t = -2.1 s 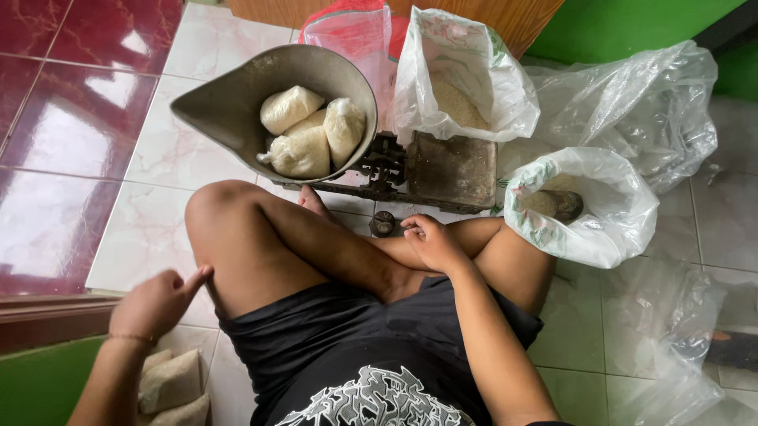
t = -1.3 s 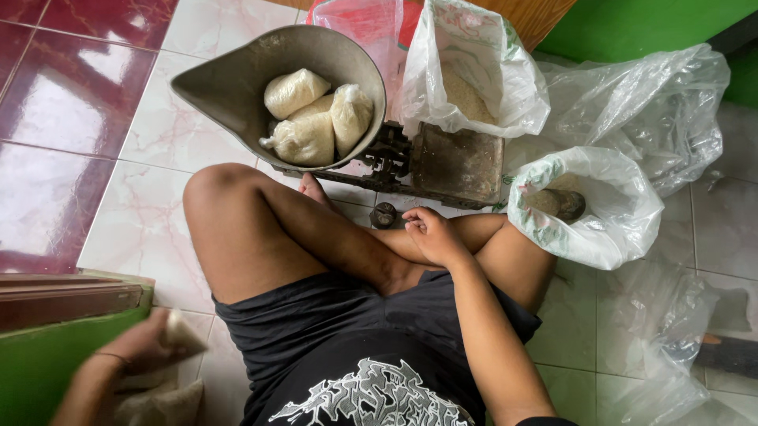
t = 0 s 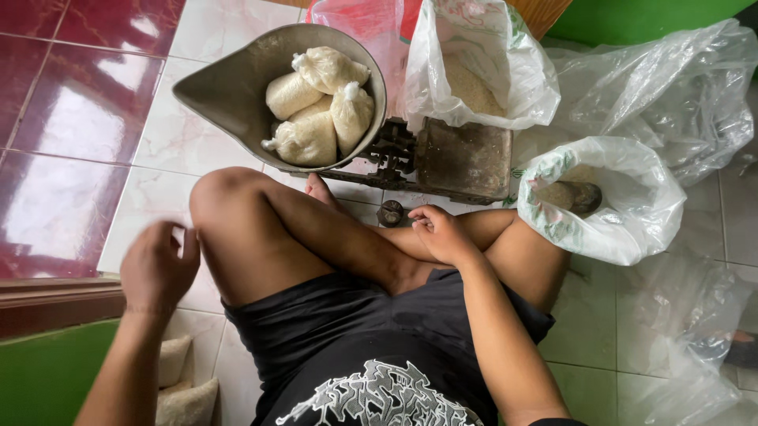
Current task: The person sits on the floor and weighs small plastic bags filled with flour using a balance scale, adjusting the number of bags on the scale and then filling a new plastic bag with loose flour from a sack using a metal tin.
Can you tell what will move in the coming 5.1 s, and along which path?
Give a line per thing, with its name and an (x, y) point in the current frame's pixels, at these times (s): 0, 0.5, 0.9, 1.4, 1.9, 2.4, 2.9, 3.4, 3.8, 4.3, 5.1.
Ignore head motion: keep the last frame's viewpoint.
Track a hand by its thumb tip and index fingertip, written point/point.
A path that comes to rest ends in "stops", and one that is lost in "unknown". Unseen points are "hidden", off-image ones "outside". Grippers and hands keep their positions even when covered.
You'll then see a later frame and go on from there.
small knotted plastic bag of flour: (173, 360) (164, 354) (128, 207) (282, 95) (272, 92) stops
small knotted plastic bag of flour: (187, 404) (187, 404) (187, 404) (187, 404) (187, 404) (195, 402) (187, 285) (267, 115) (288, 145) stops
small knotted plastic bag of flour: hidden hidden (131, 416) (131, 416) (131, 416) (131, 416) (131, 416) (131, 416) (131, 416) (156, 406) (146, 245)
left hand: (190, 232)/(182, 237) (166, 348)/(171, 347) (113, 223)/(108, 178) (270, 101)/(277, 46) (196, 296)/(182, 277) (198, 404)/(196, 382) (195, 298)/(178, 288) (247, 111)/(278, 107) (206, 188)/(216, 162) (192, 381)/(188, 374) (174, 261)/(124, 254)

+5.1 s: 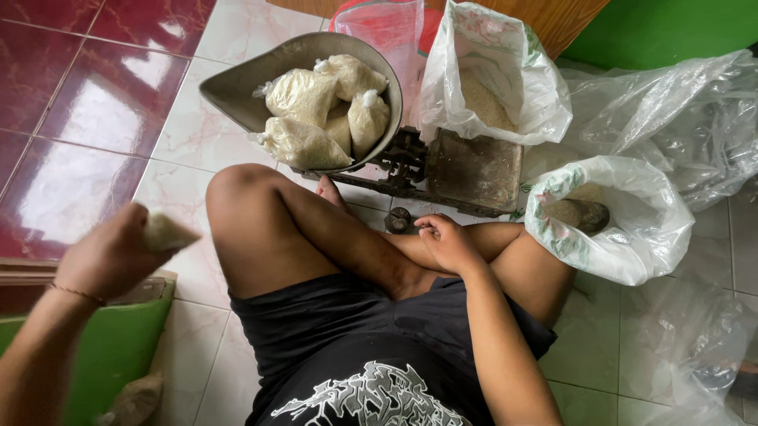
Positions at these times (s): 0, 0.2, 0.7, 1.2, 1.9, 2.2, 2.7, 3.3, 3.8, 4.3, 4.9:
small knotted plastic bag of flour: (163, 233) (186, 166) (324, 118) (339, 113) stops
small knotted plastic bag of flour: (136, 400) (136, 400) (136, 400) (136, 400) (136, 400) (136, 400) (144, 396) (155, 220) (263, 105) stops
left hand: (187, 251)/(140, 241) (208, 193)/(150, 156) (311, 137)/(325, 95) (321, 112)/(337, 98) (261, 202)/(270, 173) (179, 309)/(180, 283) (160, 387)/(173, 368) (184, 227)/(131, 201) (259, 107)/(231, 48) (202, 279)/(190, 260) (221, 341)/(201, 326)
right hand: (423, 231)/(415, 226) (423, 230)/(415, 225) (424, 231)/(417, 224) (424, 229)/(418, 222) (422, 232)/(415, 224) (420, 229)/(414, 224) (419, 229)/(414, 224) (421, 231)/(414, 225) (422, 230)/(414, 225) (420, 233)/(413, 224) (388, 236)/(401, 200)

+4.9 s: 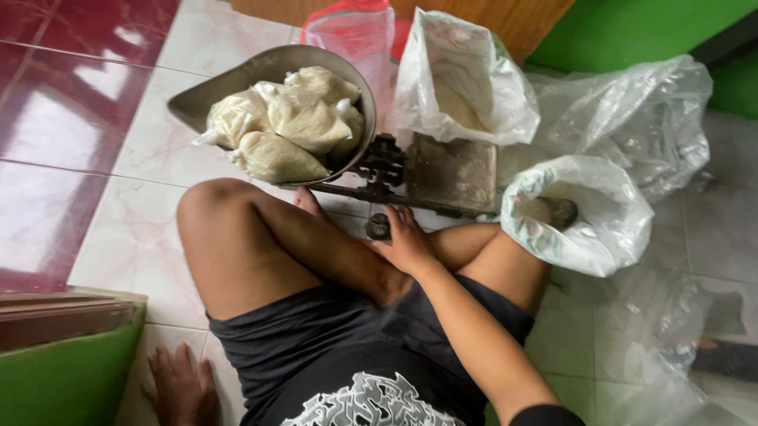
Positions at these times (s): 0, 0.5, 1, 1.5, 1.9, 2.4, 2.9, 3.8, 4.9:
dark metal scale weight with knob: (378, 226) (379, 227) (382, 224) (394, 219) (459, 157) stops
left hand: (205, 362)/(183, 348) (198, 153)/(162, 149) (223, 141)/(190, 129) (226, 147)/(230, 142) (235, 148)/(231, 136) stops
right hand: (373, 243)/(384, 205) (370, 234)/(382, 210) (373, 230)/(384, 209) (382, 224)/(398, 196) (449, 157)/(465, 134) (451, 163)/(469, 139) (448, 164)/(464, 140) (454, 168)/(471, 146) (455, 170)/(473, 147)

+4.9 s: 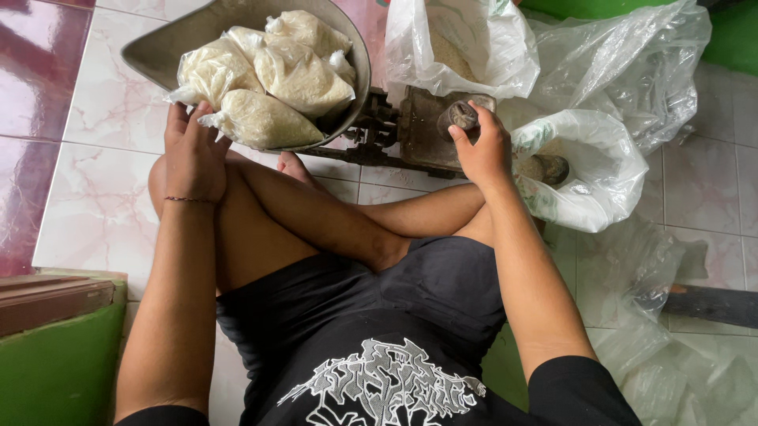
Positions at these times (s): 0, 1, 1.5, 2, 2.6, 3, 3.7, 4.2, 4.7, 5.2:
small knotted plastic bag of flour: (264, 120) (264, 120) (272, 118) (261, 89) (130, 313) (140, 302) (129, 298) (142, 303) stops
small knotted plastic bag of flour: (303, 78) (303, 78) (303, 78) (303, 78) (303, 78) (303, 78) (303, 78) (303, 78) (306, 79) (221, 149)
left hand: (206, 106)/(198, 90) (242, 103)/(222, 102) (266, 118)/(231, 107) (233, 99)/(210, 54) (112, 300)/(88, 294) (121, 292)/(100, 296) (183, 275)/(176, 271) (90, 202)/(94, 207) (286, 100)/(281, 73) (171, 166)/(165, 141)
right hand: (452, 129)/(471, 103) (482, 176)/(498, 157) (474, 176)/(491, 155) (474, 179)/(488, 155) (473, 179)/(487, 154) (471, 180)/(484, 155) (469, 181)/(486, 155) (471, 180)/(479, 155) stops

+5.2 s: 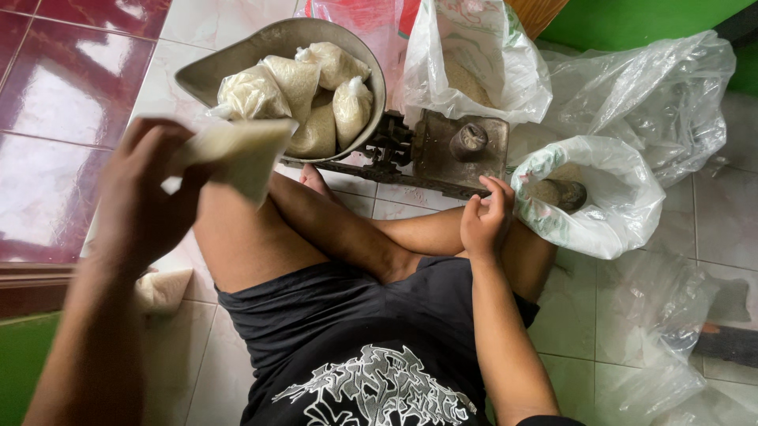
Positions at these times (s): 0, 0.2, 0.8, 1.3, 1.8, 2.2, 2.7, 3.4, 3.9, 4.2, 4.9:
small knotted plastic bag of flour: (239, 154) (176, 283) (171, 339) (159, 336) stops
small knotted plastic bag of flour: (251, 95) (251, 95) (251, 95) (251, 95) (251, 95) (251, 95) (254, 94) (161, 233) (195, 307) stops
left hand: (196, 166)/(193, 145) (131, 287)/(140, 285) (173, 349)/(164, 352) (158, 342)/(144, 326) (200, 309)/(203, 327) (200, 304)/(183, 329) (267, 127)/(238, 80) (149, 245)/(151, 220) (188, 323)/(198, 309) (188, 317)/(188, 309) (214, 311)/(219, 316)
right hand: (481, 198)/(481, 179) (485, 199)/(482, 182) (479, 200)/(471, 188) (476, 199)/(468, 188) (474, 198)/(465, 190) (473, 199)/(464, 190) stops

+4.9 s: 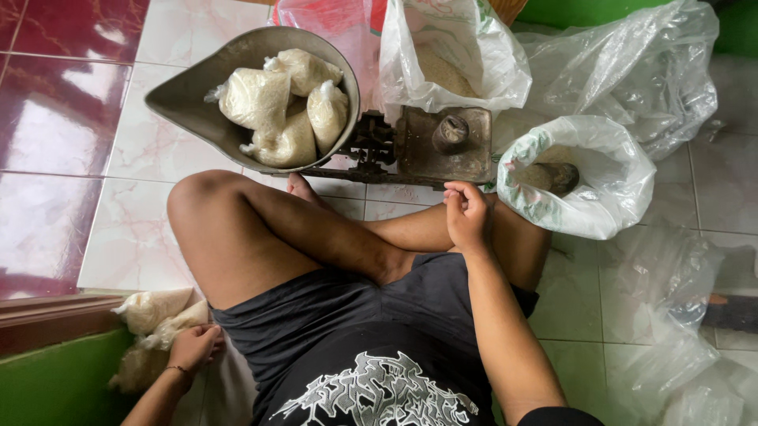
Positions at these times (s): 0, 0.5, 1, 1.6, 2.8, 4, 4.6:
small knotted plastic bag of flour: (256, 98) (256, 98) (262, 97) (195, 82) (170, 365) (167, 373) hidden
left hand: (217, 328)/(223, 332) (155, 197)/(150, 194) (275, 93)/(239, 64) (198, 81)/(156, 56) (200, 370)/(179, 367) (263, 131)/(253, 89) (299, 106)/(294, 78)

